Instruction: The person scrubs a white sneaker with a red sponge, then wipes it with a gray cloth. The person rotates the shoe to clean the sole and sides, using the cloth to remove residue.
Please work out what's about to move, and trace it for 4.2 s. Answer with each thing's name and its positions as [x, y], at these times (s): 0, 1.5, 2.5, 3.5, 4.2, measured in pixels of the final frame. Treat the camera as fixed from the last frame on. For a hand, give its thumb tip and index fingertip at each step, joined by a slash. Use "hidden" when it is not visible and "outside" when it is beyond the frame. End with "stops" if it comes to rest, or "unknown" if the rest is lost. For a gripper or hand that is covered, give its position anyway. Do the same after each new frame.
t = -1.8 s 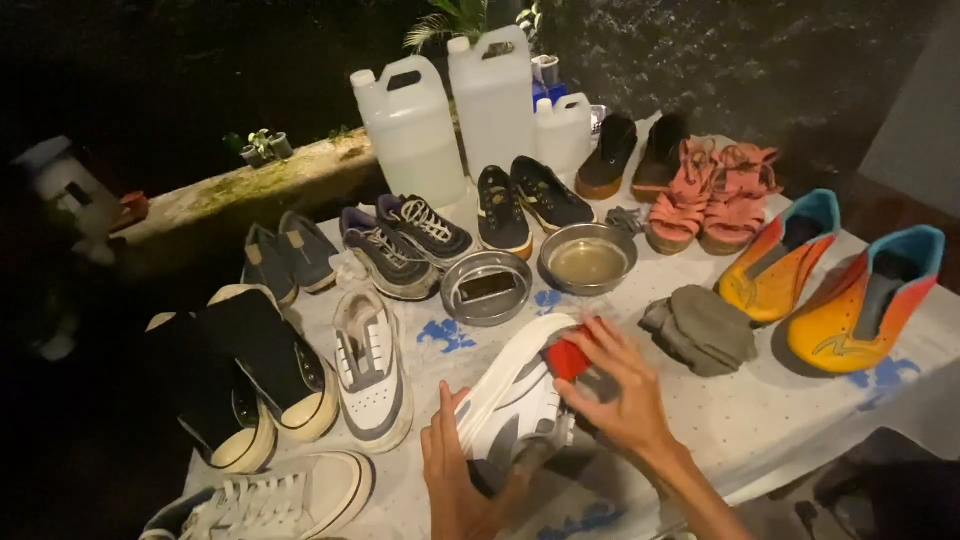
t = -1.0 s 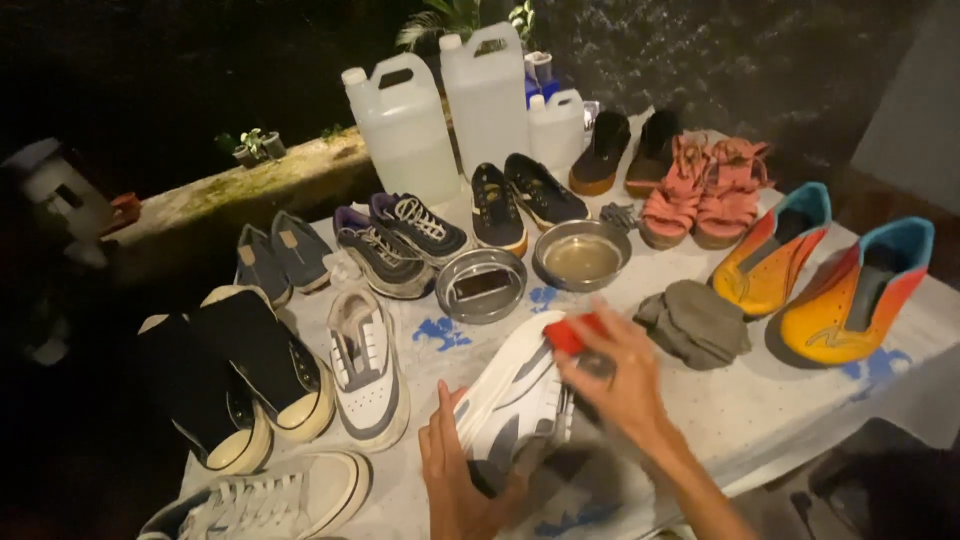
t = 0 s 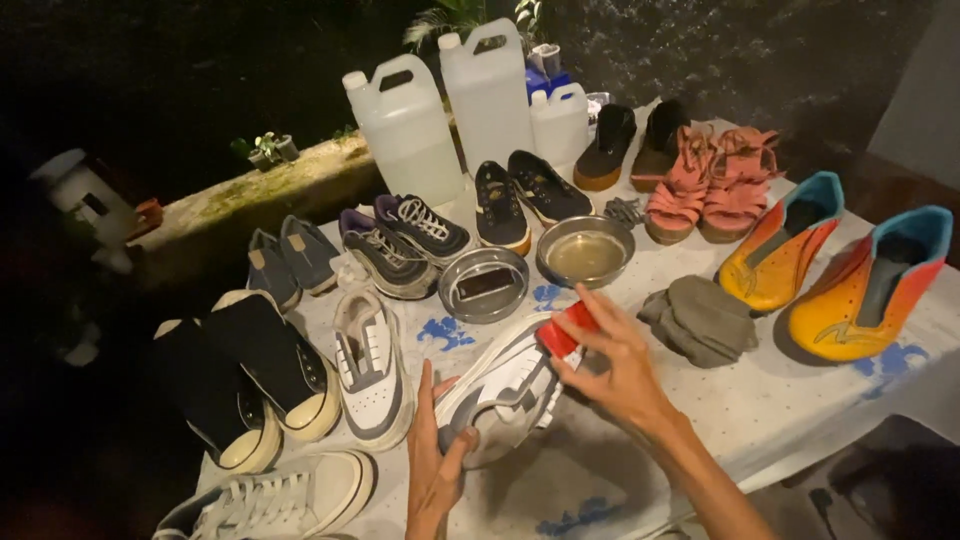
red scrubbing brush: [569, 330] [570, 346] [576, 332] [577, 330] [588, 326]
left hand: [470, 426]/[423, 360] [472, 429]/[429, 357] [494, 436]/[431, 363] [490, 436]/[432, 362] [470, 427]/[435, 352]
right hand: [554, 365]/[555, 315] [559, 388]/[554, 338] [545, 360]/[562, 309] [557, 351]/[571, 305] [576, 356]/[578, 304]

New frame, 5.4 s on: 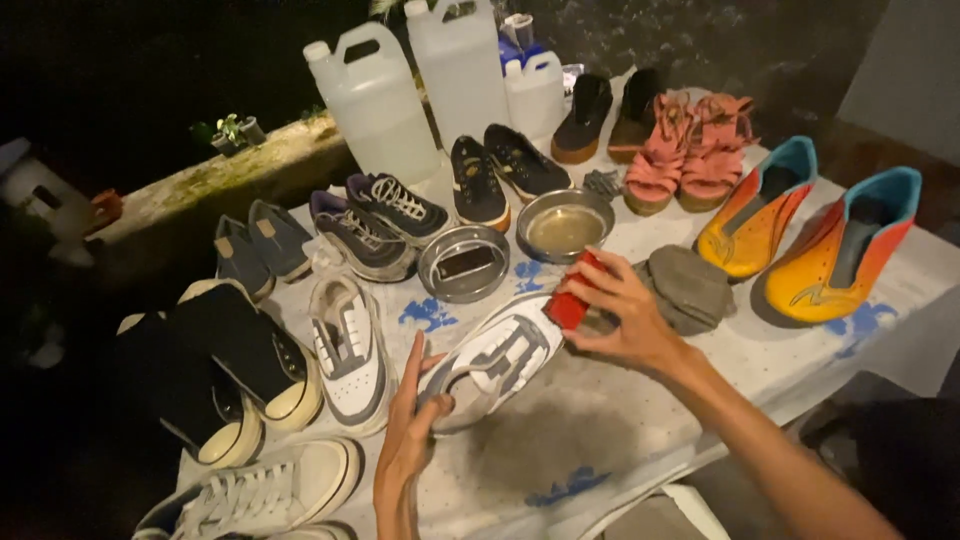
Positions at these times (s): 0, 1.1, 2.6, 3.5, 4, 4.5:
white and gray sneaker: [489, 364] [488, 363] [504, 389] [507, 374] [502, 367] [502, 363]
red scrubbing brush: [576, 293] [575, 309] [598, 318] [597, 319] [604, 329] [599, 345]
left hand: [443, 396]/[418, 329] [437, 383]/[420, 329] [480, 430]/[419, 349] [438, 402]/[420, 326] [415, 350]/[404, 308] [452, 331]/[397, 300]
right hand: [564, 335]/[563, 281] [568, 357]/[557, 305] [577, 329]/[590, 298] [588, 351]/[583, 293] [602, 367]/[585, 318] [605, 389]/[579, 336]

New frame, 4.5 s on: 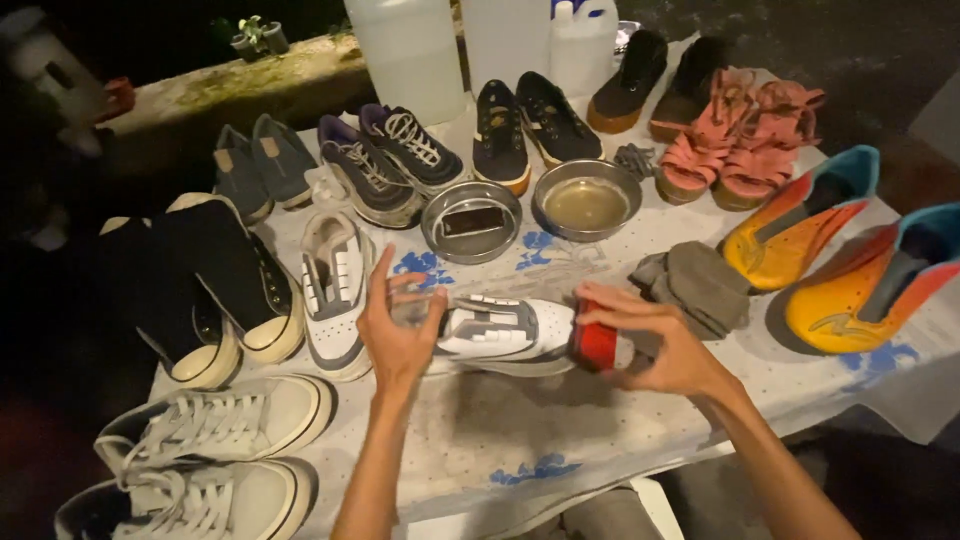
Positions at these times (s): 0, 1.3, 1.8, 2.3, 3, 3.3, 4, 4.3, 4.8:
red scrubbing brush: [597, 333] [547, 368] [561, 363] [571, 340] [553, 342] [560, 339] [533, 347] [546, 318] [537, 329]
left hand: [446, 291]/[393, 248] [451, 286]/[420, 234] [451, 291]/[420, 229] [451, 293]/[423, 232] stops
right hand: [594, 378]/[578, 320] [529, 413]/[530, 363] [527, 391]/[540, 356] [532, 361]/[554, 314] [520, 376]/[528, 328] [519, 370]/[540, 328] [528, 400]/[499, 351] [530, 366]/[520, 321] [530, 362]/[506, 334]

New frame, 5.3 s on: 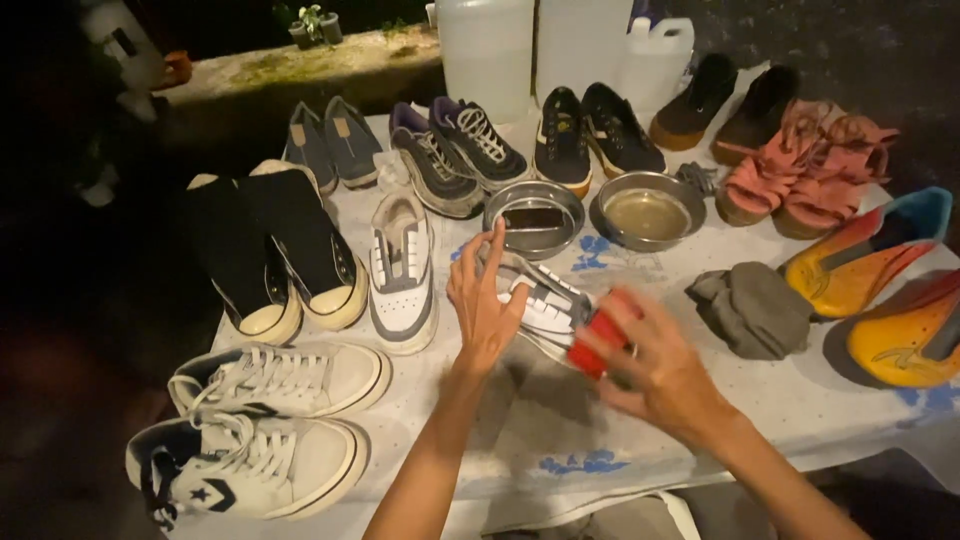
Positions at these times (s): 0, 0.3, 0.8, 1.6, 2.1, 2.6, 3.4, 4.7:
white and gray sneaker: [545, 312] [546, 310] [548, 312] [555, 312] [554, 314] [556, 314] [558, 315] [561, 325]
red scrubbing brush: [603, 333] [605, 343] [620, 339] [625, 315] [633, 310] [639, 319] [635, 359] [633, 362]
left hand: [519, 290]/[502, 221] [518, 288]/[503, 219] [519, 287]/[533, 242] [563, 308]/[542, 258] [563, 311]/[544, 264] [563, 310]/[545, 264] [552, 303]/[543, 267] [559, 311]/[543, 270]
right hand: [593, 372]/[575, 332] [589, 392]/[575, 349] [608, 389]/[597, 337] [601, 355]/[595, 316] [609, 353]/[610, 306] [626, 355]/[627, 306] [627, 411]/[629, 336] [616, 410]/[616, 345]

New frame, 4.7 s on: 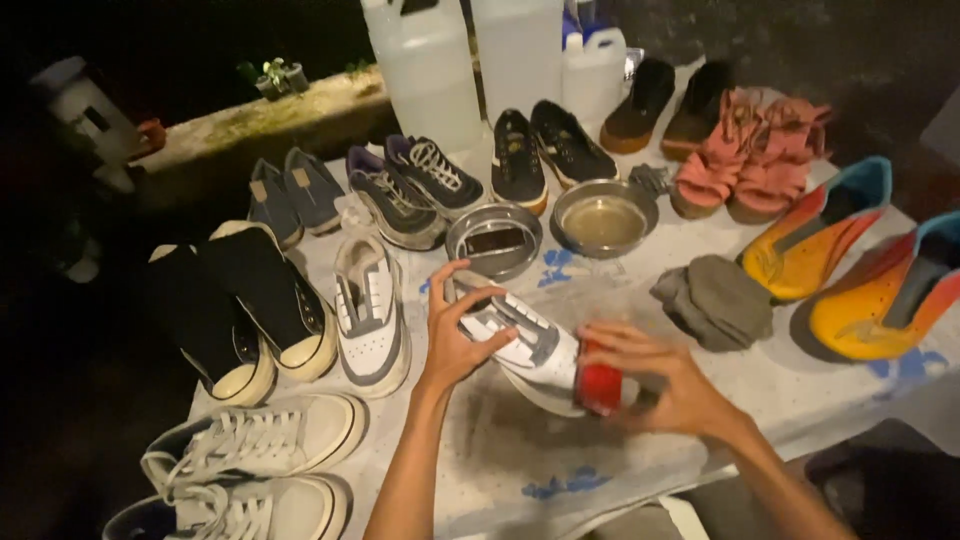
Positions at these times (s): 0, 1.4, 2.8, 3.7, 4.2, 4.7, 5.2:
red scrubbing brush: [598, 372] [563, 327] [624, 332] [567, 327] [566, 325] [562, 333] [559, 333]
left hand: [522, 330]/[502, 292] [520, 326]/[505, 290] [566, 385]/[563, 352] [577, 384]/[549, 350] [573, 393]/[551, 355] [598, 410]/[556, 347] [599, 411]/[559, 351]
right hand: [589, 422]/[579, 357] [550, 373]/[542, 318] [613, 366]/[612, 312] [561, 358]/[549, 323] [562, 361]/[546, 327] [562, 376]/[541, 341] [554, 372]/[544, 346]

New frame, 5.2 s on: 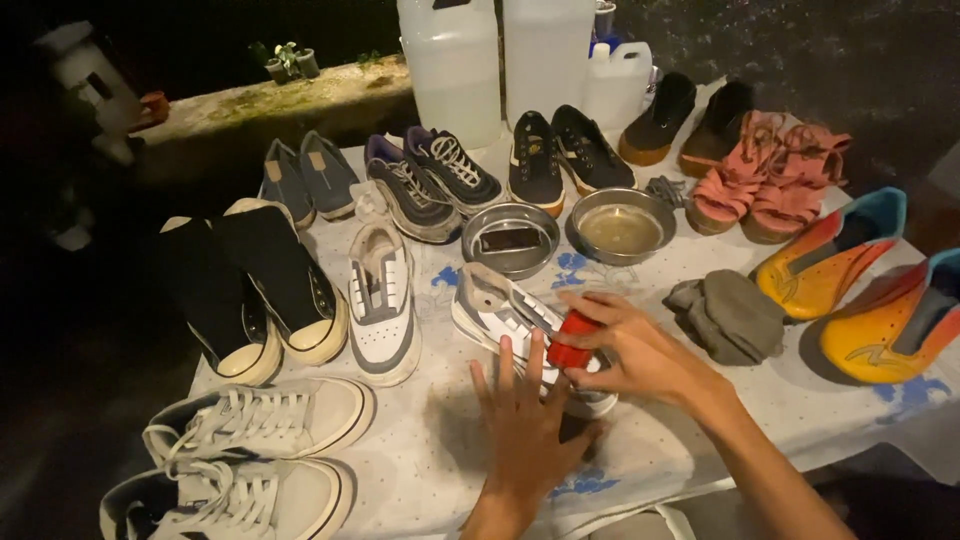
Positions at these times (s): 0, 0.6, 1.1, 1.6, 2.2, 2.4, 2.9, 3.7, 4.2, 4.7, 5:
red scrubbing brush: [574, 337] [586, 322] [602, 323] [586, 357] [599, 341] [610, 339] [630, 346] [616, 397] [623, 395] [614, 374] [598, 344]
left hand: [609, 418]/[577, 355] [600, 423]/[574, 360] [610, 421]/[573, 365] [514, 299]/[518, 260] [516, 291]/[522, 258] [517, 291]/[523, 259] [520, 291]/[526, 266] [520, 290]/[526, 272] [520, 291]/[525, 273] stops
right hand: [567, 376]/[558, 350] [570, 362]/[565, 323] [588, 369]/[580, 325] [572, 394]/[571, 338] [572, 384]/[577, 332] [586, 390]/[584, 329] [605, 395]/[610, 346] [605, 430]/[611, 368] [599, 419]/[619, 369] [600, 415]/[598, 354] [589, 398]/[581, 335]

